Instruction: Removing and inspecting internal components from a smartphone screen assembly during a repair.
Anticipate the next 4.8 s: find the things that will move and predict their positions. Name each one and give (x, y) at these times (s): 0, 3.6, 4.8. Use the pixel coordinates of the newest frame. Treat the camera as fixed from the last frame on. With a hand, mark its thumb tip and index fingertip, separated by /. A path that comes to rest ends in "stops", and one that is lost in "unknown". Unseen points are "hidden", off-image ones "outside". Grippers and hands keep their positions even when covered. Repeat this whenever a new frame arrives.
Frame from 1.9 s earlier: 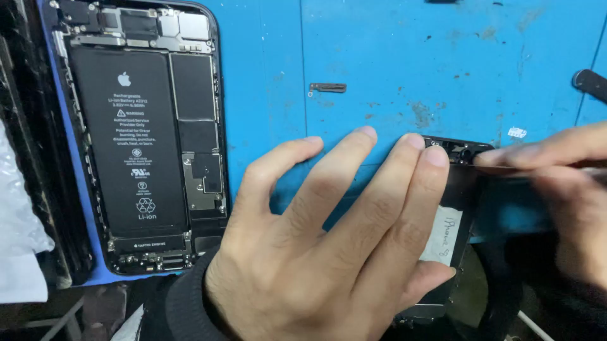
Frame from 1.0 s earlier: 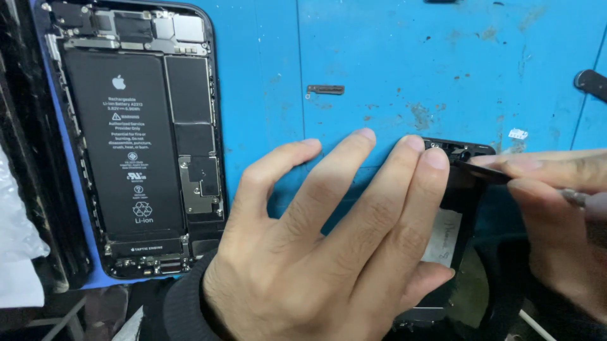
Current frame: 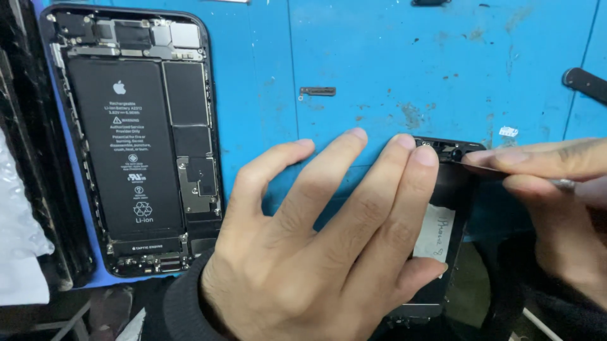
black phone screen assembly with tape label: (410, 230) (413, 226) (422, 235)
double-ended metal pry tool: (565, 185) hidden (477, 268)
left hand: (439, 251)/(422, 150) (435, 252)/(406, 153) (441, 259)/(414, 174)
right hand: (524, 163)/(513, 160) (503, 161)/(474, 139) (468, 231)/(466, 188)

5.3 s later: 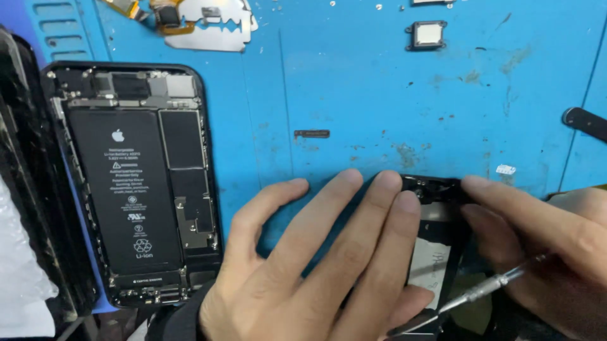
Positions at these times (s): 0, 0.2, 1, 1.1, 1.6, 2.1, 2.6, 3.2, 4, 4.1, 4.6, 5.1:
black phone screen assembly with tape label: (406, 260) (409, 262) (421, 261) (424, 262) (423, 264) (420, 262) (420, 262) (419, 262) (414, 259) (414, 259) (416, 252) (434, 259)
double-ended metal pry tool: (484, 288) (484, 280) (503, 278) (510, 276) (495, 286) (499, 283) (500, 287) (491, 287) (474, 290) (471, 289) (475, 281) (473, 291)
left hand: (428, 290)/(408, 207) (424, 289)/(405, 204) (421, 279)/(408, 202) (422, 282)/(413, 204) (423, 277)/(414, 206) (428, 285)/(416, 207) (425, 282)/(416, 207) (425, 277)/(413, 202) (421, 275)/(411, 202) (422, 271)/(412, 203) (440, 286)/(412, 197) (472, 296)/(438, 200)
right hand: (481, 217)/(471, 179) (487, 206)/(483, 172) (511, 224)/(498, 183) (524, 254)/(484, 213) (529, 262)/(492, 210) (503, 237)/(501, 183) (508, 232)/(501, 190) (509, 262)/(479, 200) (501, 252)/(481, 212) (494, 254)/(476, 214) (505, 220)/(487, 183) (495, 268)/(467, 199)

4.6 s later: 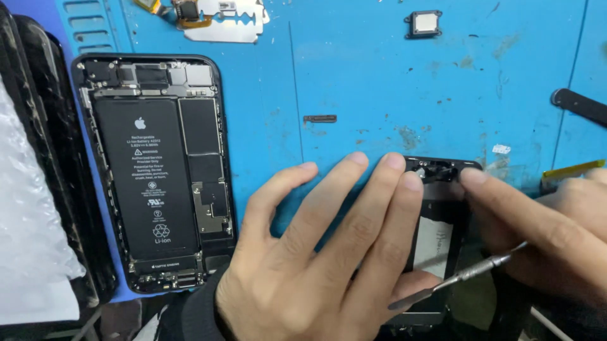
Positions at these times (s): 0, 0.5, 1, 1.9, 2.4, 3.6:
black phone screen assembly with tape label: (415, 242) (433, 247) (432, 249) (429, 246) (417, 246) (420, 249)
double-ended metal pry tool: (474, 271) (472, 279) (465, 276) (461, 277) (482, 273) (476, 274)
left hand: (437, 270)/(408, 185) (469, 278)/(433, 186) (465, 278)/(432, 187) (467, 274)/(428, 185) (456, 272)/(428, 191) (440, 279)/(420, 194)
right hand: (503, 211)/(483, 174) (494, 257)/(464, 189) (482, 254)/(452, 190) (476, 235)/(450, 190) (489, 211)/(488, 168) (484, 230)/(472, 187)

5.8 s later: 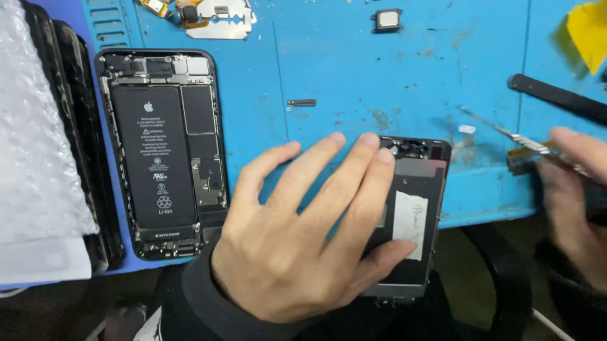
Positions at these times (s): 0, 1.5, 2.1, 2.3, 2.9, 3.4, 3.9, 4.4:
black phone screen assembly with tape label: (392, 218) outside outside outside (568, 285) hidden hidden outside
double-ended metal pry tool: (536, 147) hidden hidden hidden outside stops
right hand: (552, 174)/(557, 138) (533, 279)/outside (534, 271)/outside (534, 276)/outside (501, 275)/(593, 230) (592, 279)/outside unknown

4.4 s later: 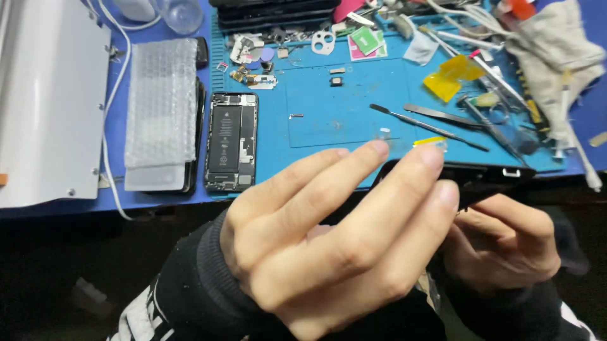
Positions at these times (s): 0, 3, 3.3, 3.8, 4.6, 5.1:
black phone screen assembly with tape label: (446, 189) (482, 169) (408, 173) (375, 206) (393, 221) (366, 190)
left hand: (398, 204)/(431, 188) (360, 178)/(353, 129) (377, 203)/(337, 123) (373, 205)/(372, 148) (369, 198)/(368, 147) (367, 201)/(371, 145)
right hand: (446, 219)/(493, 202) (508, 189)/(502, 165) (441, 228)/(454, 196) (434, 240)/(442, 205) (449, 220)/(450, 193) unknown

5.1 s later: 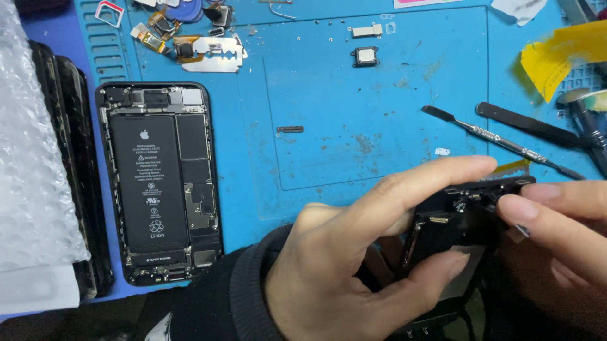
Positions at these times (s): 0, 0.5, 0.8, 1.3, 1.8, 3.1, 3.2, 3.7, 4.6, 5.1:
black phone screen assembly with tape label: (452, 248) (464, 249) (467, 248) (478, 242) (472, 241) (477, 245) (477, 243) (462, 247) (455, 244) (461, 242)
left hand: (451, 265)/(468, 146) (462, 269)/(480, 180) (468, 264)/(487, 168) (463, 270)/(499, 192) (460, 268)/(495, 180) (462, 272)/(497, 195) (462, 271)/(493, 194) (462, 271)/(480, 155) (457, 265)/(470, 153) (459, 266)/(477, 157)

